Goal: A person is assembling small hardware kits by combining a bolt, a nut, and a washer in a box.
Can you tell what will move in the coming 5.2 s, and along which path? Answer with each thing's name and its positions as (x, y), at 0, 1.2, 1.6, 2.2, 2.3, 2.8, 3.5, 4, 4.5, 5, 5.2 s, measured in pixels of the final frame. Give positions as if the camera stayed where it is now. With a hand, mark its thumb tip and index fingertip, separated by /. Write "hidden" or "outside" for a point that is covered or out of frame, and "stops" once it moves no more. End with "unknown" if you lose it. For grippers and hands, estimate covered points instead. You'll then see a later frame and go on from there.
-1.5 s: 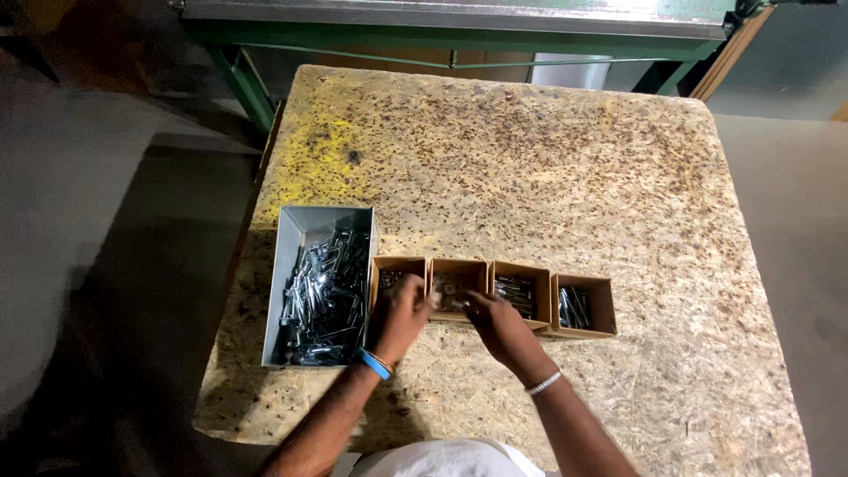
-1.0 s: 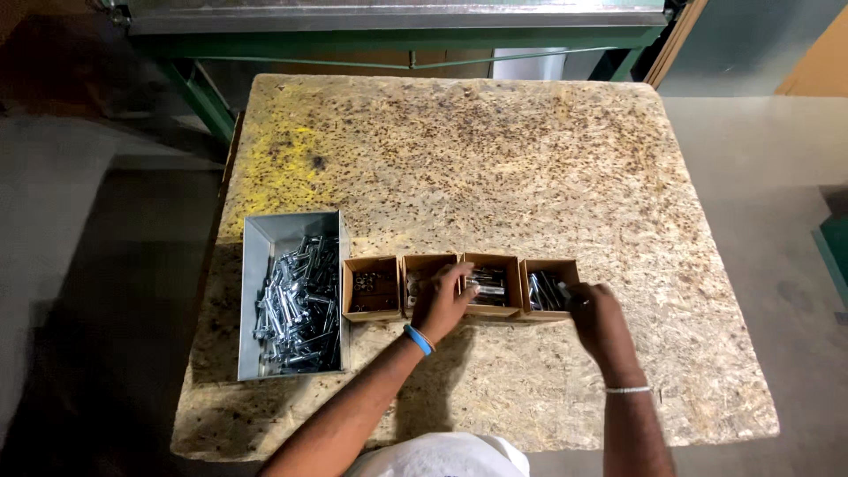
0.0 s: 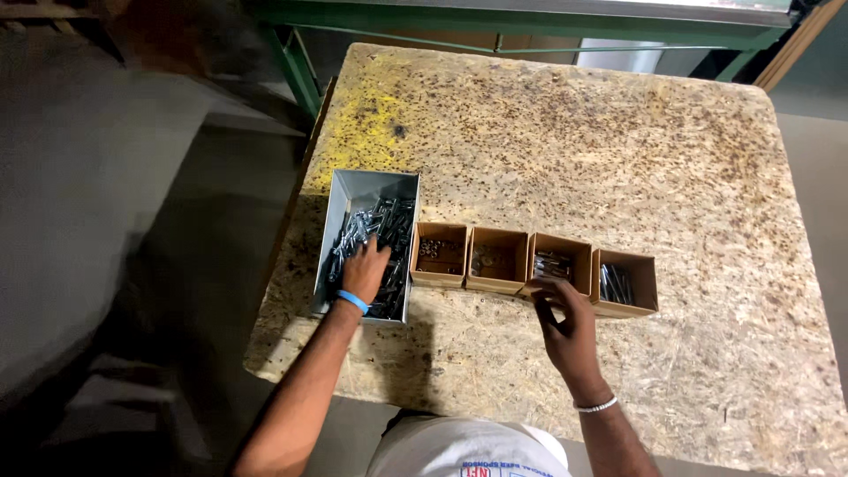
silver metal bolt: hidden (489, 307) (492, 298) (492, 271) (495, 272) (496, 256) (529, 296) (514, 282) hidden hidden hidden
silver metal bolt: hidden hidden hidden hidden hidden hidden hidden hidden hidden (382, 288) (444, 305)
left hand: (377, 262)/(386, 252) (478, 282)/(465, 318) (483, 294)/(483, 297) (485, 255)/(474, 277) (484, 251)/(473, 274) (468, 241)/(463, 267) (518, 287)/(516, 284) (512, 271)/(514, 268) (364, 304)/(366, 296) (377, 288)/(378, 282) (434, 306)/(442, 297)
right hand: (534, 296)/(526, 284) (494, 309)/(492, 318) (497, 305)/(492, 306) (499, 285)/(493, 266) (497, 284)/(503, 249) (500, 271)/(503, 240) (531, 309)/(532, 276) (632, 271)/(631, 265) (580, 276)/(575, 254) (517, 297)/(517, 271) (463, 313)/(460, 278)

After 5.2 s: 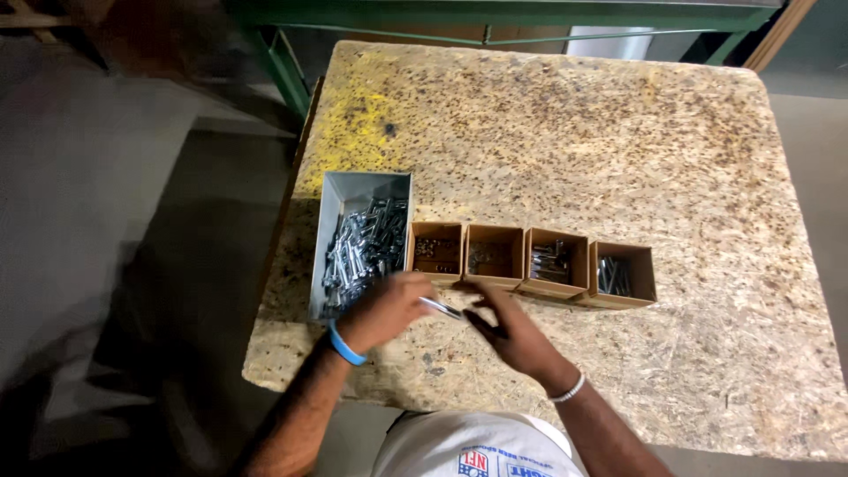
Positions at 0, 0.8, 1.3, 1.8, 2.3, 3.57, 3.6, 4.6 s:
silver metal bolt: (441, 307) (495, 290) (484, 264) (481, 259) (485, 257) (505, 260) (505, 261) (547, 260)
left hand: (430, 309)/(439, 299) (478, 275)/(480, 278) (477, 247)/(468, 265) (477, 237)/(467, 260) (473, 236)/(465, 258) (449, 240)/(440, 255) (446, 243)/(435, 254) (534, 258)/(538, 248)
right hand: (459, 315)/(456, 280) (489, 287)/(486, 275) (490, 275)/(490, 259) (487, 266)/(481, 253) (489, 266)/(493, 251) (512, 271)/(506, 252) (512, 272)/(506, 256) (651, 276)/(646, 265)

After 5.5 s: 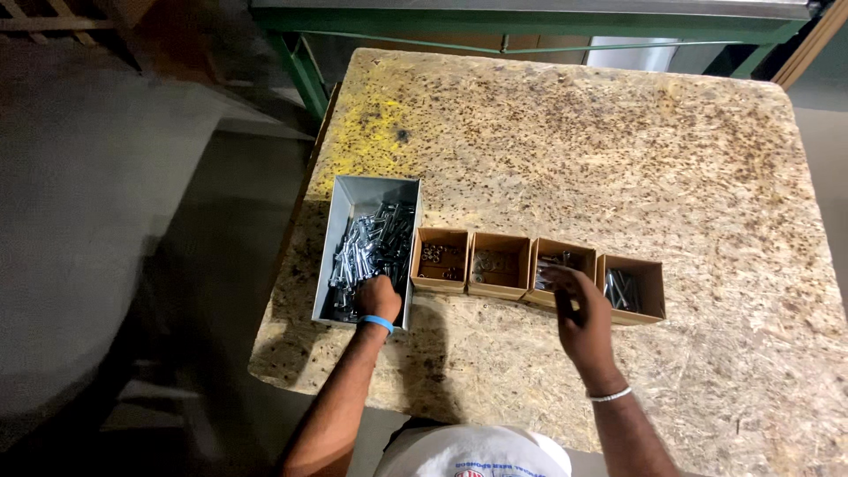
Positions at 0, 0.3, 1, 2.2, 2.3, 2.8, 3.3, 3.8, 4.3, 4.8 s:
silver metal bolt: hidden (407, 266) (508, 307) (507, 289) (506, 286) (493, 277) (514, 268) (514, 297) (552, 277) hidden
left hand: (392, 294)/(388, 297) (409, 282)/(414, 294) (493, 300)/(487, 305) (490, 272)/(481, 294) (491, 269)/(482, 292) (483, 263)/(481, 285) (449, 250)/(440, 263) (496, 296)/(492, 294) (545, 273)/(542, 253) (384, 288)/(380, 288)
right hand: (556, 288)/(545, 270) (518, 295)/(505, 286) (495, 301)/(490, 313) (510, 296)/(508, 274) (505, 296)/(502, 274) (497, 285)/(495, 276) (525, 290)/(517, 274) (516, 308)/(513, 287) (644, 303)/(648, 282) (593, 297)/(588, 275)

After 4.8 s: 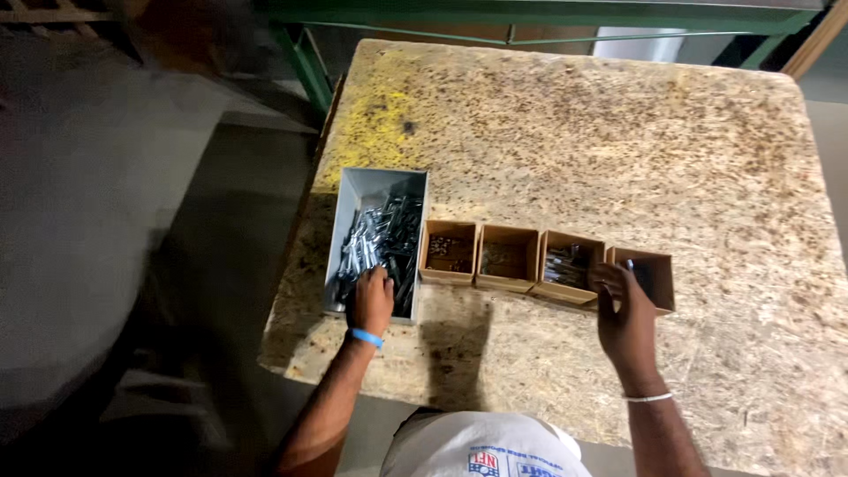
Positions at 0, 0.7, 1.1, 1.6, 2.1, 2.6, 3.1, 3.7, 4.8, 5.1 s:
silver metal bolt: hidden (420, 269) (504, 306) (512, 315) (510, 300) (519, 301) (510, 288) (526, 262) hidden hidden
left hand: (390, 279)/(386, 279) (412, 281)/(410, 285) (493, 315)/(491, 309) (500, 306)/(496, 312) (507, 290)/(496, 306) (509, 285)/(498, 303) (497, 267)/(489, 294) (452, 253)/(447, 249) (399, 271)/(395, 268) (384, 268)/(389, 253)
right hand: (600, 287)/(596, 265) (519, 307)/(505, 301) (512, 314)/(491, 309) (506, 327)/(512, 316) (522, 315)/(518, 317) (520, 314)/(523, 296) (512, 301)/(514, 270) (524, 276)/(530, 252) (617, 274)/(625, 250) (571, 278)/(572, 255)

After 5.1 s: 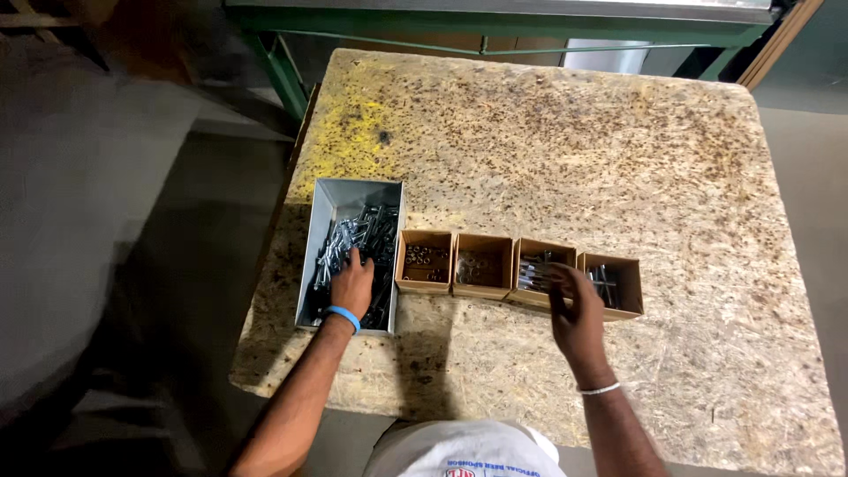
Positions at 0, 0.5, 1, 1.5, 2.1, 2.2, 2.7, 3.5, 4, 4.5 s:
silver metal bolt: hidden hidden (458, 313) (481, 318) (484, 294) (484, 289) (485, 282) (475, 277) (493, 274) hidden
left hand: (363, 279)/(367, 263) (356, 269)/(359, 258) (455, 310)/(449, 305) (469, 308)/(470, 315) (479, 279)/(470, 294) (477, 275)/(468, 292) (477, 263)/(468, 284) (463, 262)/(453, 282) (447, 246)/(447, 264) (401, 268)/(392, 261)
right hand: (548, 285)/(547, 262) (497, 307)/(494, 282) (466, 317)/(451, 321) (476, 329)/(480, 327) (487, 298)/(479, 289) (488, 299)/(484, 277) (487, 295)/(491, 269) (480, 290)/(484, 268) (491, 288)/(498, 262) (533, 271)/(536, 264)

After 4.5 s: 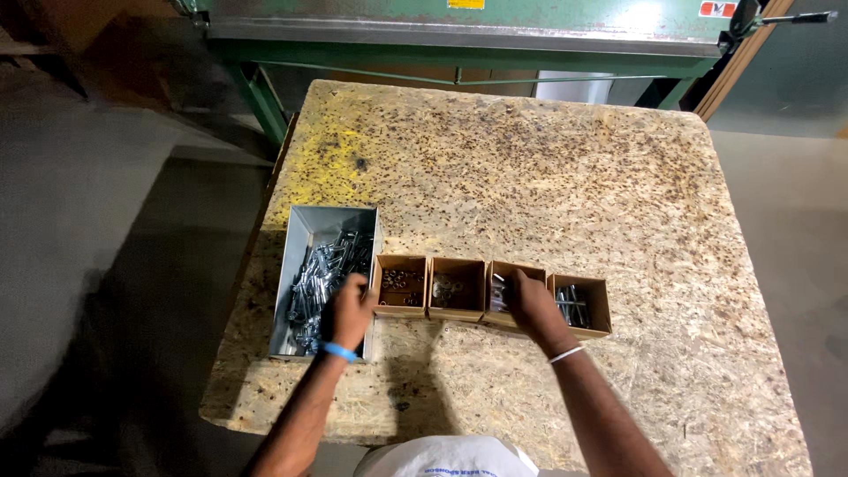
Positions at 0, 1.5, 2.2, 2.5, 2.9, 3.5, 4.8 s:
silver metal bolt: hidden (393, 328) (464, 328) (464, 313) (463, 295) (450, 283) (476, 325)
left hand: (375, 292)/(367, 285) (376, 333)/(391, 321) (453, 315)/(444, 326) (456, 291)/(444, 309) (454, 269)/(441, 294) (444, 263)/(435, 290) (463, 318)/(460, 312)
right hand: (506, 291)/(508, 284) (491, 327)/(489, 292) (466, 347)/(471, 305) (460, 325)/(464, 309) (460, 303)/(460, 284) (456, 295)/(455, 283) (474, 335)/(473, 304)

